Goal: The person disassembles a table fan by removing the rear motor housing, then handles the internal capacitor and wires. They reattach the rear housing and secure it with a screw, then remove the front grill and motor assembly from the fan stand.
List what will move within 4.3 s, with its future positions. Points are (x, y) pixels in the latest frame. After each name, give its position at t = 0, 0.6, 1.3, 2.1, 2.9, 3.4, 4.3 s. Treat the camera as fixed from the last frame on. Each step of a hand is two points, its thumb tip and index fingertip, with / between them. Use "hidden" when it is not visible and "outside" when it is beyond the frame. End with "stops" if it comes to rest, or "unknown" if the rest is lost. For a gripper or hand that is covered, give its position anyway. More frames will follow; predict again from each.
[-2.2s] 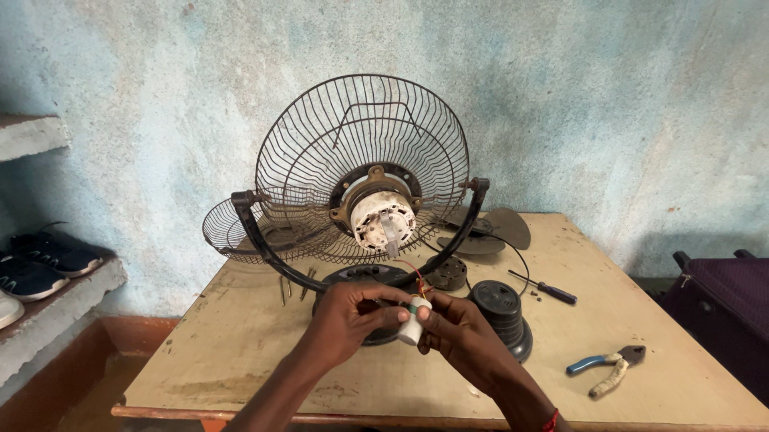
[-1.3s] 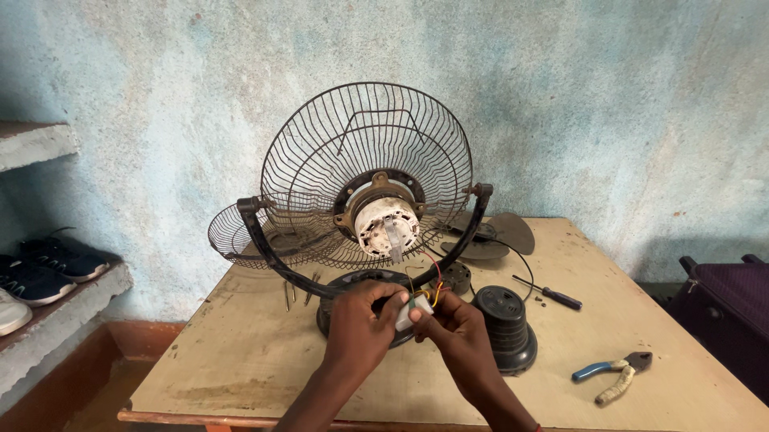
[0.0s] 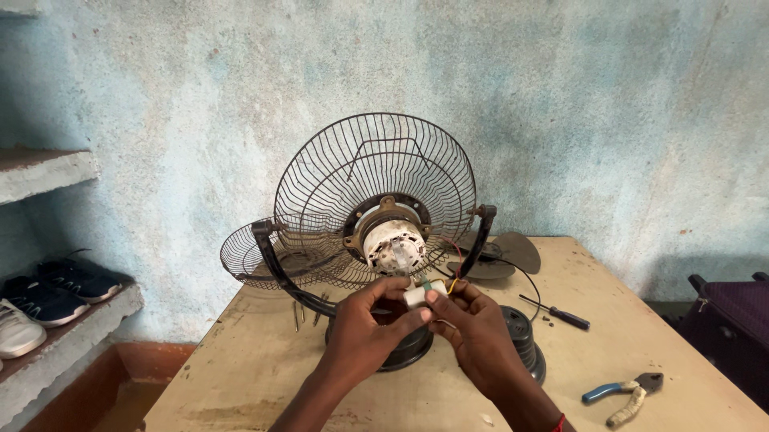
white cylindrical capacitor with wires: (423, 294) (417, 283) (413, 257) (414, 250) (416, 249) (417, 247) (428, 234)
left hand: (424, 315)/(408, 287) (423, 292)/(418, 282) (423, 263)/(412, 269) (418, 262)/(402, 250) (412, 268)/(398, 242) (389, 247)/(387, 227) (403, 234)/(397, 224)
right hand: (438, 296)/(437, 290) (441, 281)/(431, 292) (429, 277)/(432, 249) (427, 262)/(428, 235) (419, 267)/(426, 237) (417, 263)/(427, 232) (430, 252)/(428, 227)

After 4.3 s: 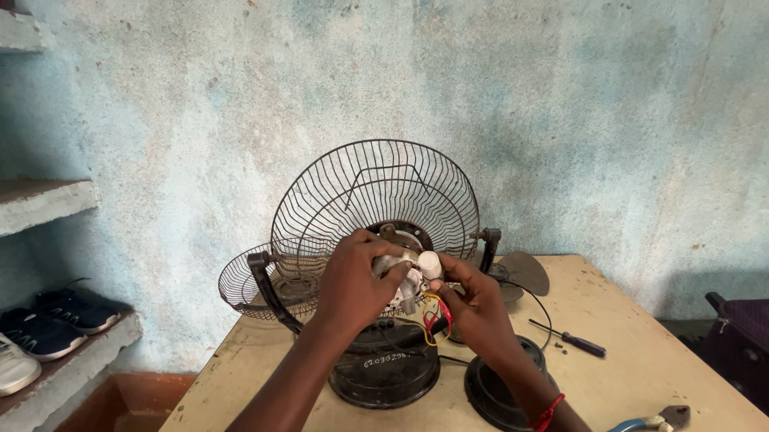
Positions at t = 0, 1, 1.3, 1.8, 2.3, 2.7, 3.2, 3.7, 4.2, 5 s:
white cylindrical capacitor with wires: (430, 265) (418, 275) (418, 281) (422, 263) (423, 258) (426, 252) (431, 276) (447, 264) (453, 266) (459, 258)
left hand: (404, 267)/(397, 256) (401, 272)/(395, 255) (401, 273)/(395, 255) (403, 268)/(393, 257) (406, 269)/(396, 259) (403, 274)/(407, 256) (400, 274)/(411, 260) (418, 279)/(412, 263) (431, 279)/(426, 274) (441, 280)/(442, 268)
right hand: (432, 284)/(430, 257) (425, 291)/(418, 257) (419, 302)/(421, 266) (422, 278)/(425, 255) (428, 269)/(422, 251) (434, 265)/(428, 260) (435, 289)/(426, 268) (455, 274)/(436, 260) (469, 280)/(445, 258) (475, 270)/(455, 257)

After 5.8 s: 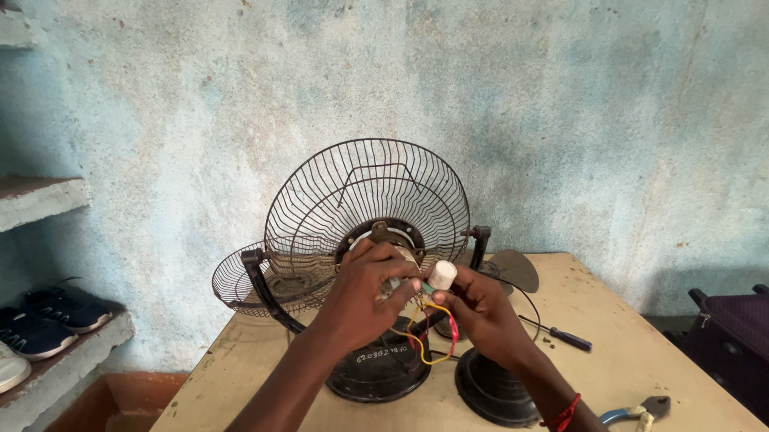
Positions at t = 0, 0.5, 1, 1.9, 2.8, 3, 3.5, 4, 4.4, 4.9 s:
white cylindrical capacitor with wires: (441, 277) (442, 283) (436, 283) (427, 273) (416, 263) (420, 257) (417, 254) (409, 265) (404, 267) (405, 273)
left hand: (416, 286)/(416, 275) (432, 307)/(423, 292) (422, 301)/(420, 289) (390, 277)/(386, 253) (379, 273)/(384, 251) stops
right hand: (435, 294)/(422, 278) (436, 305)/(431, 286) (435, 304)/(424, 289) (422, 290)/(423, 266) (417, 279)/(416, 257) (423, 274)/(423, 249) (421, 273)/(422, 245) (413, 280)/(418, 250) (404, 281)/(414, 252) (416, 291)/(415, 263)

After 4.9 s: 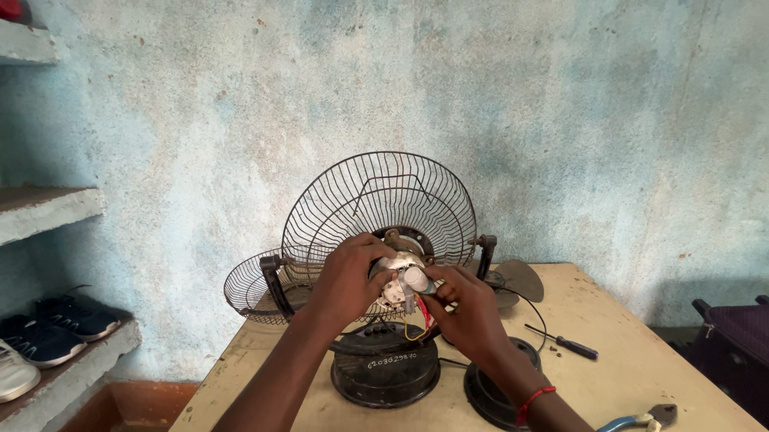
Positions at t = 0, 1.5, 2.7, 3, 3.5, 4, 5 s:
black conical motor housing: (507, 386) (507, 386) (510, 327) (504, 303) (443, 320) (422, 307) (405, 281)
left hand: (393, 277)/(391, 258) (381, 290)/(390, 260) (378, 290)/(386, 257) (377, 290)/(386, 258) (378, 289)/(384, 256) stops
right hand: (427, 299)/(427, 271) (427, 301)/(426, 270) (498, 336)/(541, 290) (487, 330)/(550, 276) (420, 355)/(490, 307) (402, 342)/(463, 294) (384, 322)/(432, 271)

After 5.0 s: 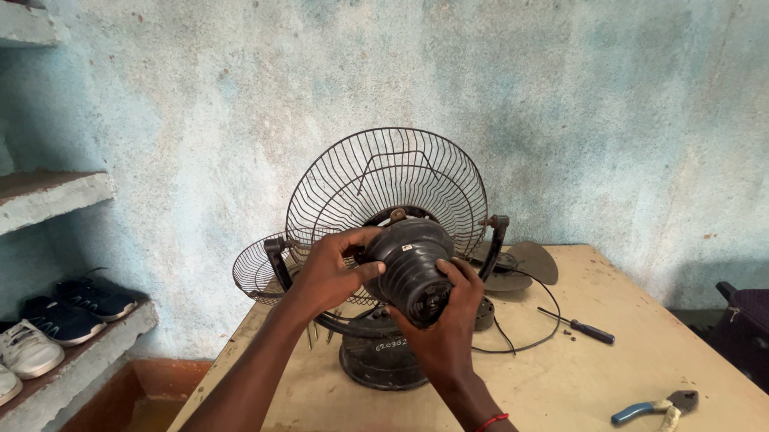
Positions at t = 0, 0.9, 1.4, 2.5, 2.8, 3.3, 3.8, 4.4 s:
black conical motor housing: (412, 269) (411, 265) (409, 262) (414, 273) (432, 294) (436, 359) (404, 369) (364, 366)
left hand: (387, 271)/(385, 235) (384, 267)/(375, 236) (382, 265)/(375, 240) (384, 275)/(377, 248) (400, 299)/(397, 268) (397, 367)/(402, 337) (356, 373)/(363, 341) (313, 363)/(319, 330)
right hand: (391, 311)/(442, 259) (441, 307)/(442, 299) (460, 291)/(454, 289) (474, 321)/(469, 308) (502, 345)/(499, 338) (535, 357)/(528, 353) (494, 320)/(491, 349) (424, 357)/(430, 335)

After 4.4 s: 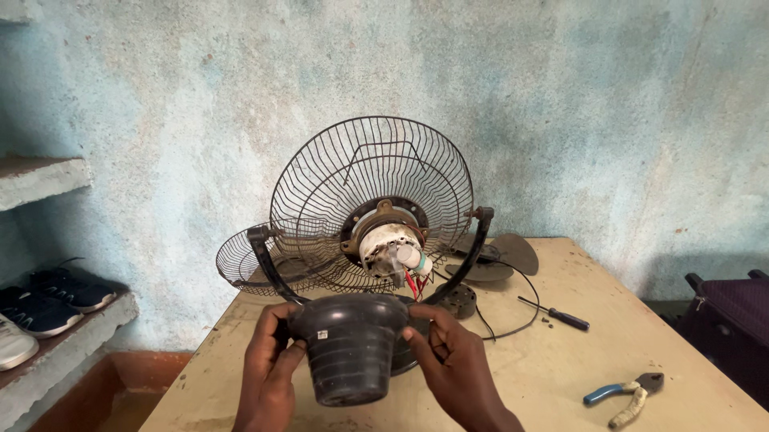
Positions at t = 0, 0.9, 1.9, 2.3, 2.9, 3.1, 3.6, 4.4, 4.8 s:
black conical motor housing: (350, 346) (392, 290) (387, 240) (385, 235) (389, 231) stops
black table fan with wire grill: (386, 239) (386, 239) (386, 239) (378, 216) stops
left hand: (299, 344)/(305, 312) (360, 288)/(357, 260) (362, 230)/(356, 209) (357, 226)/(339, 214) (355, 223)/(361, 216) (357, 227)/(366, 213) (394, 277)/(386, 214) (392, 287)/(415, 225) (392, 284)/(413, 224)
right hand: (408, 336)/(414, 316) (437, 292)/(443, 260) (417, 267)/(438, 232) (410, 263)/(432, 228) (412, 258)/(430, 241) (412, 257)/(429, 244) (412, 260)/(429, 243) (473, 236)/(473, 246) (467, 243)/(449, 259)

